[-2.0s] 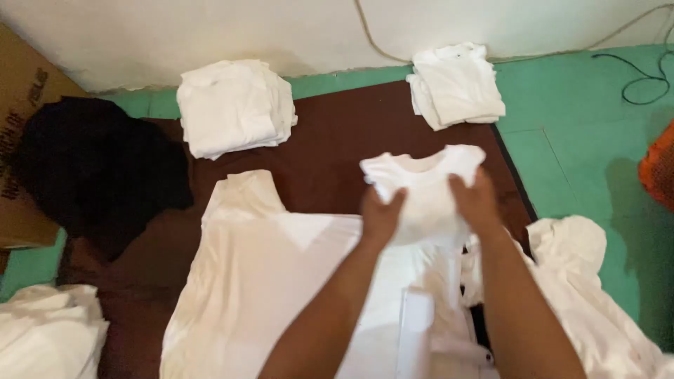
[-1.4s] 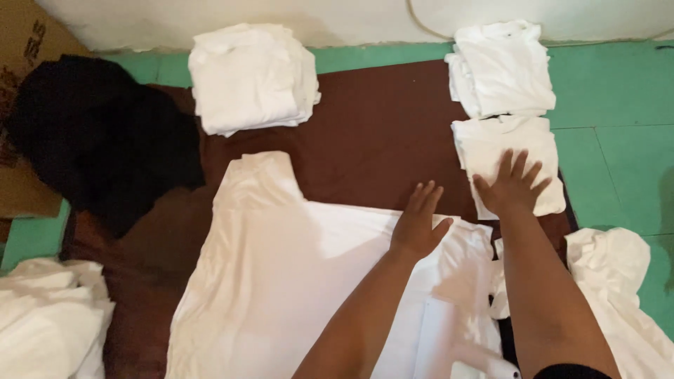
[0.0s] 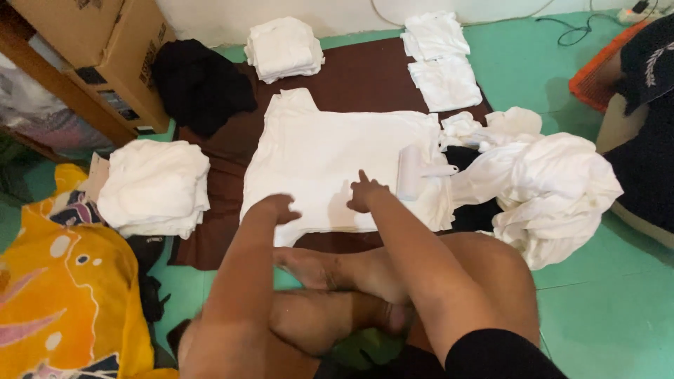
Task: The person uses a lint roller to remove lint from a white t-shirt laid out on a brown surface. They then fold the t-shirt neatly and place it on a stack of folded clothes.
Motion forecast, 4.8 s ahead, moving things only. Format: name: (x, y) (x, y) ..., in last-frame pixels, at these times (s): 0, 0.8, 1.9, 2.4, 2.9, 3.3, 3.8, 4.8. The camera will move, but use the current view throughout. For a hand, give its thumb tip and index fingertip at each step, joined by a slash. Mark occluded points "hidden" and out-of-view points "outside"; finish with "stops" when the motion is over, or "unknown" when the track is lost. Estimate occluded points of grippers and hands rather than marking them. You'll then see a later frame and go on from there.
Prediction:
white lint roller: (411, 173) (405, 173) (377, 173) (374, 174) (355, 174) (285, 192) (263, 206) (338, 176)
left hand: (299, 215)/(291, 201) (278, 220)/(273, 213) (360, 236)/(357, 244) (358, 230)/(352, 225) (247, 241)/(231, 246) (248, 250)/(243, 258) (250, 251)/(242, 258) (233, 251)/(225, 261)
right hand: (348, 203)/(352, 186) (428, 180)/(429, 169) (396, 184)/(396, 178) (393, 185)/(392, 180) (372, 190)/(375, 183) (294, 195)/(305, 193) (269, 210)/(277, 200) (345, 177)/(358, 174)

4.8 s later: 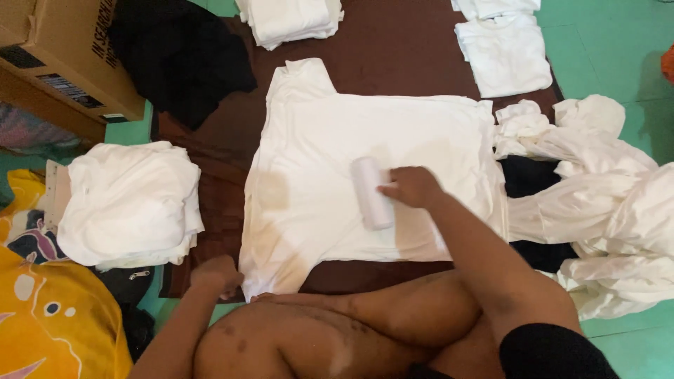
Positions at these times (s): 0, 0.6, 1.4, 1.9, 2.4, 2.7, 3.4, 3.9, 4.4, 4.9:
white lint roller: (372, 193) (413, 184) (315, 189) (318, 193) (470, 185) (392, 171) (471, 183) (336, 192) (424, 217) (396, 206)
left hand: (239, 280)/(231, 295) (252, 237)/(239, 235) (252, 254)/(241, 255) (275, 258)/(279, 200) (268, 263)/(278, 200) (268, 263)/(278, 201) (268, 263)/(278, 201) (297, 236)/(284, 195) (292, 264)/(289, 203) (292, 264)/(292, 204)
right hand: (379, 189)/(392, 181) (416, 184)/(430, 188) (307, 189)/(331, 184) (308, 192)/(331, 177) (459, 183)/(491, 179) (386, 170)/(410, 167) (458, 179)/(491, 182) (326, 192)/(356, 185) (413, 223)/(441, 218) (390, 206)/(417, 203)

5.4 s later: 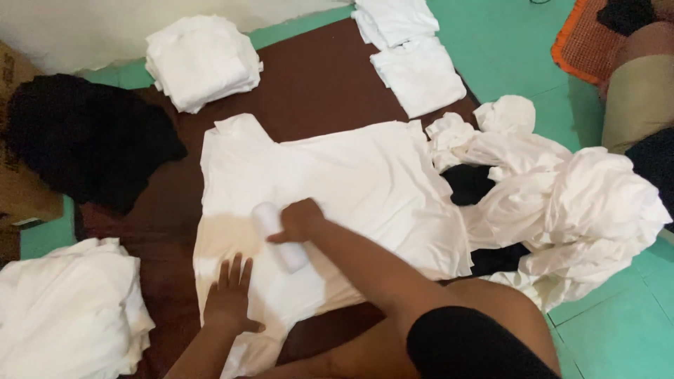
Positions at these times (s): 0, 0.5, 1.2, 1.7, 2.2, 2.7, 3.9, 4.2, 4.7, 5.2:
white lint roller: (279, 237) (405, 148) (392, 178) (317, 261) (399, 193) (354, 259) (206, 318) (124, 348) outside outside
left hand: (262, 331)/(248, 260) (259, 330)/(247, 259) (257, 330)/(244, 261) (262, 330)/(248, 261) (263, 329)/(250, 260) (264, 328)/(249, 260) (225, 338)/(226, 318) (163, 349)/(157, 369) outside (244, 307)/(218, 311)
right hand: (265, 243)/(293, 230) (393, 149)/(415, 154) (384, 186)/(404, 179) (293, 261)/(313, 237) (390, 201)/(410, 186) (346, 262)/(362, 247) (225, 354)/(225, 321) outside/(249, 364) (380, 283)/(381, 278) (373, 277)/(373, 276)

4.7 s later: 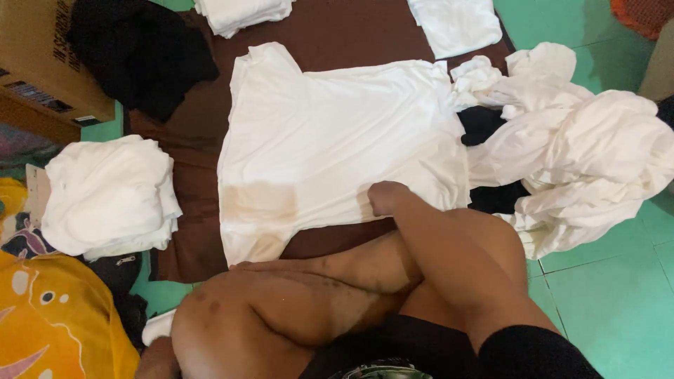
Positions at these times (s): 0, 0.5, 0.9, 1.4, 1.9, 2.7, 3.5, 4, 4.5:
left hand: (188, 271)/(175, 283) (254, 202)/(233, 207) (258, 218)/(241, 222) (244, 212)/(224, 211) (252, 222)/(231, 219) (264, 227)/(239, 225) (258, 221)/(246, 232) (256, 216)/(251, 227) (238, 204)/(243, 211)
right hand: (379, 211)/(382, 209) (375, 207)/(375, 207) (373, 210)/(376, 207) (374, 212)/(375, 206) (374, 210)/(376, 204) (371, 206)/(373, 202) (395, 194)/(395, 200) (386, 195)/(388, 200) (402, 190)/(406, 190)

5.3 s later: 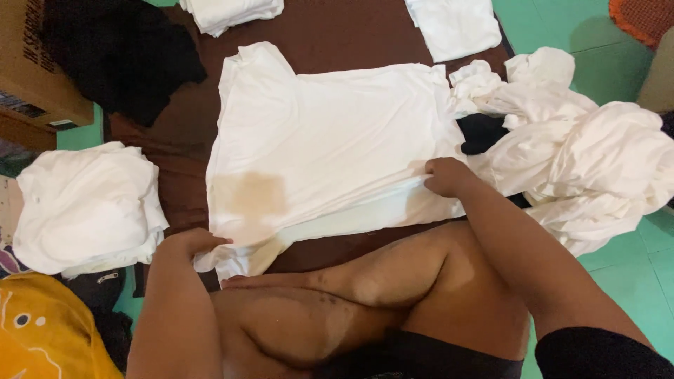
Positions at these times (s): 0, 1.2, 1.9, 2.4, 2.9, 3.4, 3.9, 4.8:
white t-shirt with black label: (332, 144) (333, 141) (332, 128) (332, 124) (336, 125) (336, 124) stops
left hand: (237, 242)/(208, 238) (223, 196)/(219, 205) (215, 129)/(213, 125) (232, 130)/(215, 111) (243, 126)/(245, 122) (253, 120)/(243, 111) (243, 148)/(245, 154) (253, 154)/(249, 157)
right hand: (428, 182)/(430, 178) (453, 163)/(446, 160) (447, 125)/(444, 123) stops

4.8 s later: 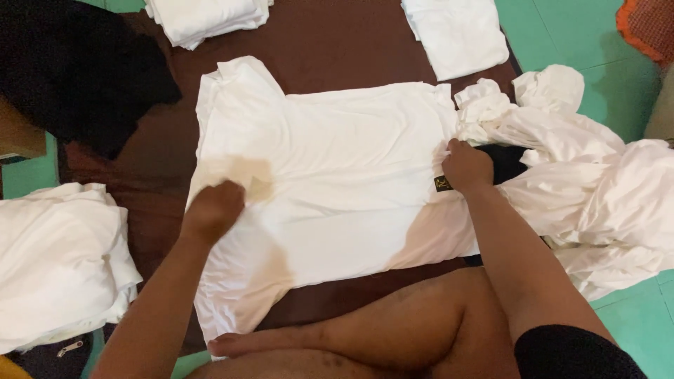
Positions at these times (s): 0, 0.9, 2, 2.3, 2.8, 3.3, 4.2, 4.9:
white t-shirt with black label: (325, 151) (327, 154) (326, 153) (326, 156) (330, 195) (333, 190) (343, 177) (337, 216)
left hand: (236, 195)/(232, 198) (235, 222)/(230, 199) (215, 209)/(221, 194) (206, 220)/(218, 209) (198, 290)/(216, 271) (222, 235)/(214, 226) (235, 121)/(233, 111) (204, 227)/(207, 222)
right hand: (452, 155)/(454, 153) (419, 211)/(405, 179) (442, 190)/(417, 170) (448, 201)/(421, 189) (450, 240)/(420, 228) (406, 192)/(407, 188) (425, 135)/(426, 127) (448, 177)/(440, 174)

